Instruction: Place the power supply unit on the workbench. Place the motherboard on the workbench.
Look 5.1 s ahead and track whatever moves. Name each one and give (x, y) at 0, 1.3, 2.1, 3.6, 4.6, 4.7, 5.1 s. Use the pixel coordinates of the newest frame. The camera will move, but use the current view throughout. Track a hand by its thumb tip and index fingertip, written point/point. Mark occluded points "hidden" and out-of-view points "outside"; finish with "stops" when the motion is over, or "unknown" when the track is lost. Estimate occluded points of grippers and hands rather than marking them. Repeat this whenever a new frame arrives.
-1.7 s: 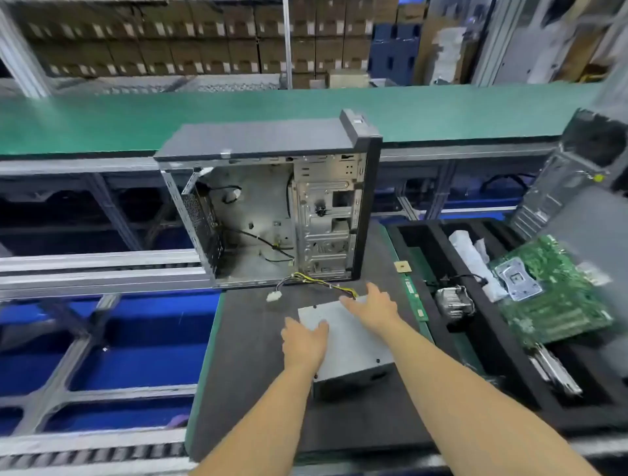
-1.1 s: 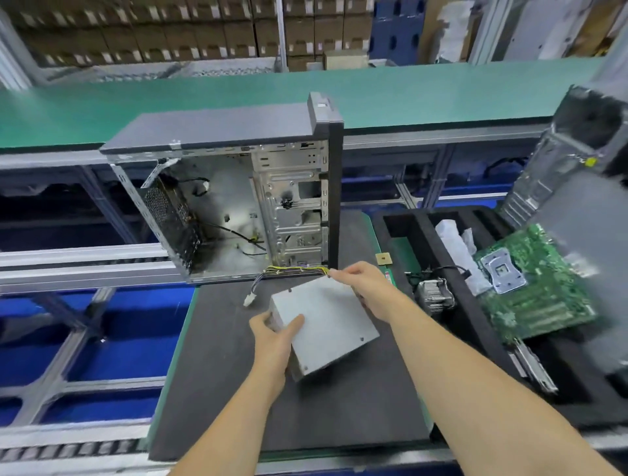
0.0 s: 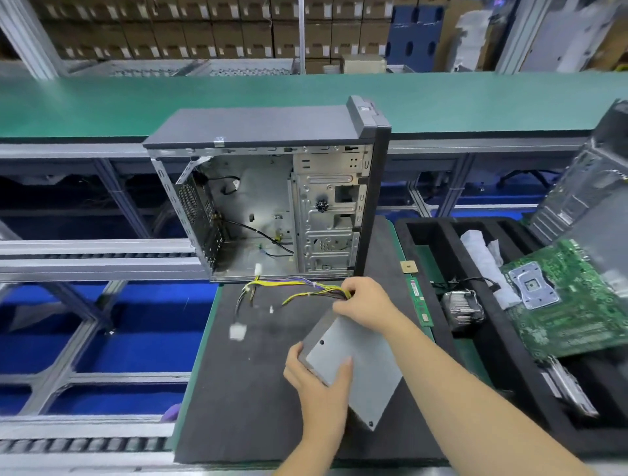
gray power supply unit with yellow cables: (353, 365) (460, 247) (440, 227) (441, 244) stops
open computer case: (273, 194) (273, 194) (273, 194) (265, 193) (275, 194) (278, 197) (295, 228)
left hand: (351, 361)/(305, 341) (409, 287)/(398, 265) (407, 301)/(399, 288) (328, 262)/(328, 277) (296, 210)/(290, 229) (299, 208)/(291, 228) (315, 200)/(311, 222)
right hand: (336, 307)/(351, 305) (458, 234)/(490, 192) (427, 214)/(456, 198) (344, 255)/(360, 226) (354, 206)/(361, 218) (358, 204)/(365, 220) (384, 191)/(391, 221)

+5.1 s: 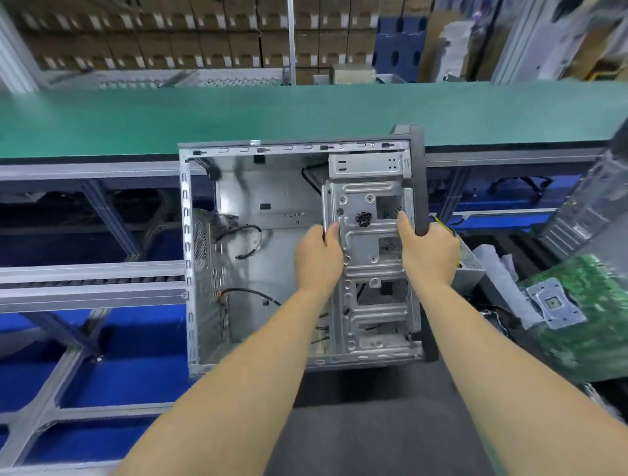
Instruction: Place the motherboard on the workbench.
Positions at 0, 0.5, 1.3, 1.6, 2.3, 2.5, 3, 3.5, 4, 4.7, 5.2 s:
open computer case: (306, 253) (300, 273) (305, 266) (305, 259) (312, 248) (319, 253) stops
green motherboard: (577, 316) (577, 316) (577, 316) (577, 316) (577, 316) (577, 316) (553, 325) (547, 322) (540, 313) (480, 316) (424, 382)
white bubble wrap sheet: (505, 283) (505, 283) (505, 283) (505, 283) (505, 283) (505, 283) (505, 283) (505, 283) (505, 283) (516, 260) (509, 271)
left hand: (330, 225)/(328, 250) (334, 256)/(338, 245) (328, 240)/(321, 228) (332, 233)/(325, 224) (391, 216)/(383, 205) (494, 233)/(491, 223) (533, 291)/(532, 287) (531, 300)/(527, 291) (506, 299)/(503, 286) (402, 361)/(406, 342) (331, 376)/(327, 401)
right hand: (405, 213)/(412, 244) (386, 236)/(392, 241) (382, 231)/(395, 216) (385, 228)/(397, 212) (453, 239)/(454, 260) (529, 252)/(531, 261) (611, 313)/outside (578, 294)/(603, 300) (543, 259)/(572, 279) (438, 327)/(483, 334) (341, 402)/(377, 393)

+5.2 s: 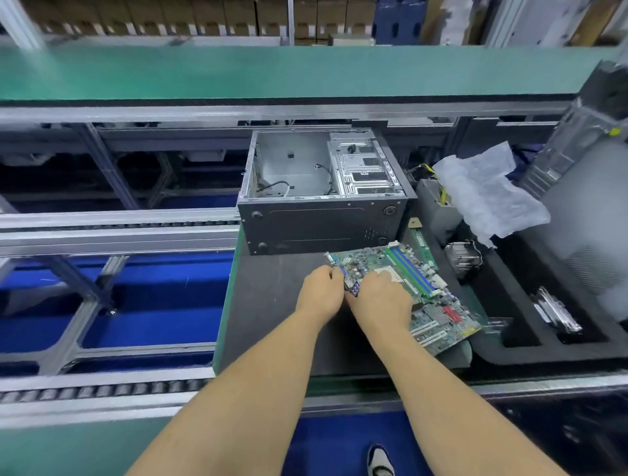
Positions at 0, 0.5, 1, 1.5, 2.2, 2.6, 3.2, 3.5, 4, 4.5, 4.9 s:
green motherboard: (410, 296) (392, 316) (383, 325) (381, 329) (354, 324) (335, 334) (344, 333) (346, 319) (359, 318) stops
left hand: (334, 272)/(331, 288) (318, 295)/(319, 308) (324, 280)/(314, 271) (314, 278)/(307, 288) (285, 274)/(283, 292) (266, 302)/(264, 313) (296, 276)/(290, 280) (294, 281)/(290, 289) (305, 276)/(300, 288) (307, 266)/(303, 295) (310, 266)/(302, 294)
right hand: (342, 292)/(371, 287) (327, 302)/(345, 314) (411, 278)/(428, 285) (397, 275)/(421, 276) (374, 261)/(385, 257) (342, 276)/(345, 263) (372, 296)/(371, 288) (368, 277)/(361, 266) (373, 265)/(372, 270) (370, 263)/(370, 266) (374, 268)/(372, 267)

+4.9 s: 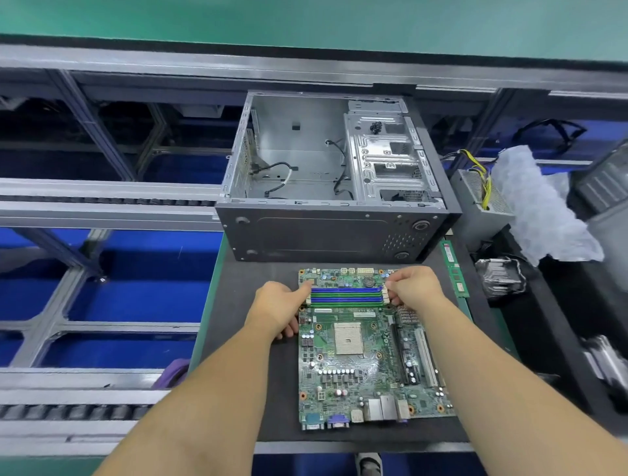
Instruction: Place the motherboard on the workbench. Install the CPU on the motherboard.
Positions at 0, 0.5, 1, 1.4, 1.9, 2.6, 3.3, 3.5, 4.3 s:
small square CPU chip: (448, 232) hidden hidden hidden (437, 267) (356, 286) (358, 294) (358, 300) (354, 303)
left hand: (310, 283)/(298, 316) (297, 277)/(290, 316) (290, 279)/(289, 318) (289, 281)/(290, 315) (285, 284)/(289, 310) (347, 278)/(365, 293) (348, 283)/(358, 273) (351, 283)/(362, 272) (354, 287)/(369, 290)
right hand: (390, 286)/(387, 287) (449, 242)/(450, 236) (436, 236)/(443, 222) (446, 234)/(449, 236) (442, 264)/(447, 265) (355, 294)/(359, 282) (354, 311)/(354, 281) (355, 316)/(355, 287) (361, 316)/(345, 285)

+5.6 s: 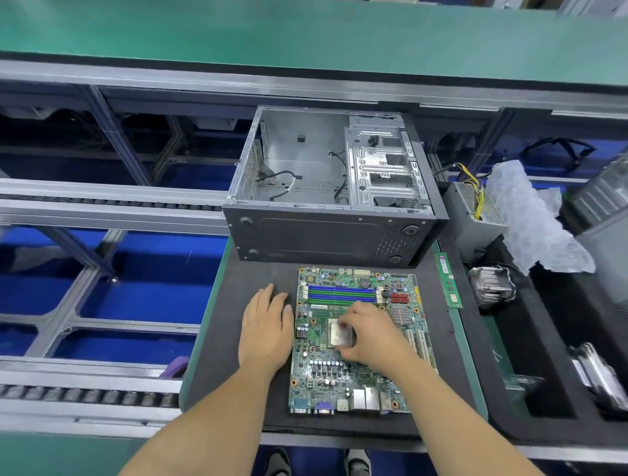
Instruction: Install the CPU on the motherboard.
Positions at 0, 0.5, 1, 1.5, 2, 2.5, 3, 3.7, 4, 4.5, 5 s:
left hand: (285, 305)/(283, 292) (325, 311)/(320, 300) (343, 347)/(337, 324) (344, 345)/(336, 323) (346, 344)/(339, 321) (345, 344)/(338, 323) (344, 344)/(339, 324) (343, 346)/(336, 326) (343, 346)/(334, 327) (344, 329)/(335, 316) (315, 325)/(311, 299)
right hand: (331, 347)/(333, 321) (343, 353)/(343, 307) (352, 339)/(349, 331) (354, 303)/(353, 305) (354, 304)/(354, 309) (355, 306)/(354, 310) (355, 306)/(355, 314) (356, 306)/(356, 316) (354, 307)/(355, 316) (349, 315)/(354, 316) (344, 322)/(350, 319)

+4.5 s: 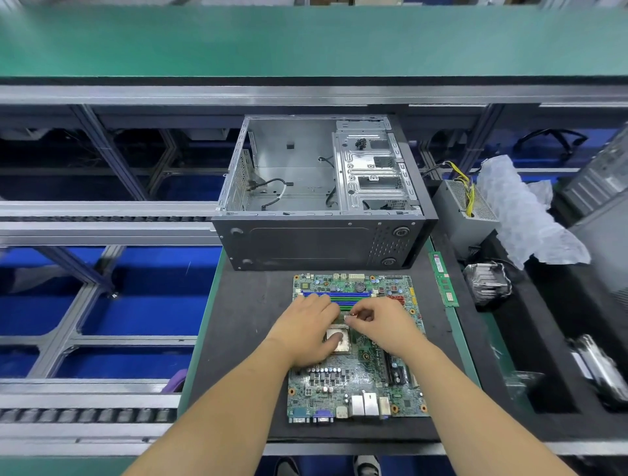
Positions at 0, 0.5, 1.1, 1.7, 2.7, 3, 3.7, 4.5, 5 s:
left hand: (340, 334)/(331, 321) (311, 332)/(306, 305) (304, 327)/(297, 301) (304, 328)/(296, 301) (332, 326)/(292, 279) (332, 326)/(292, 278) (342, 338)/(293, 277) stops
right hand: (345, 320)/(350, 321) (340, 327)/(346, 323) (326, 347)/(343, 328) (330, 344)/(345, 329) (341, 336)/(350, 328) (339, 334)/(352, 327) (349, 335)/(359, 344) (357, 360)/(368, 352) (352, 354)/(368, 349)

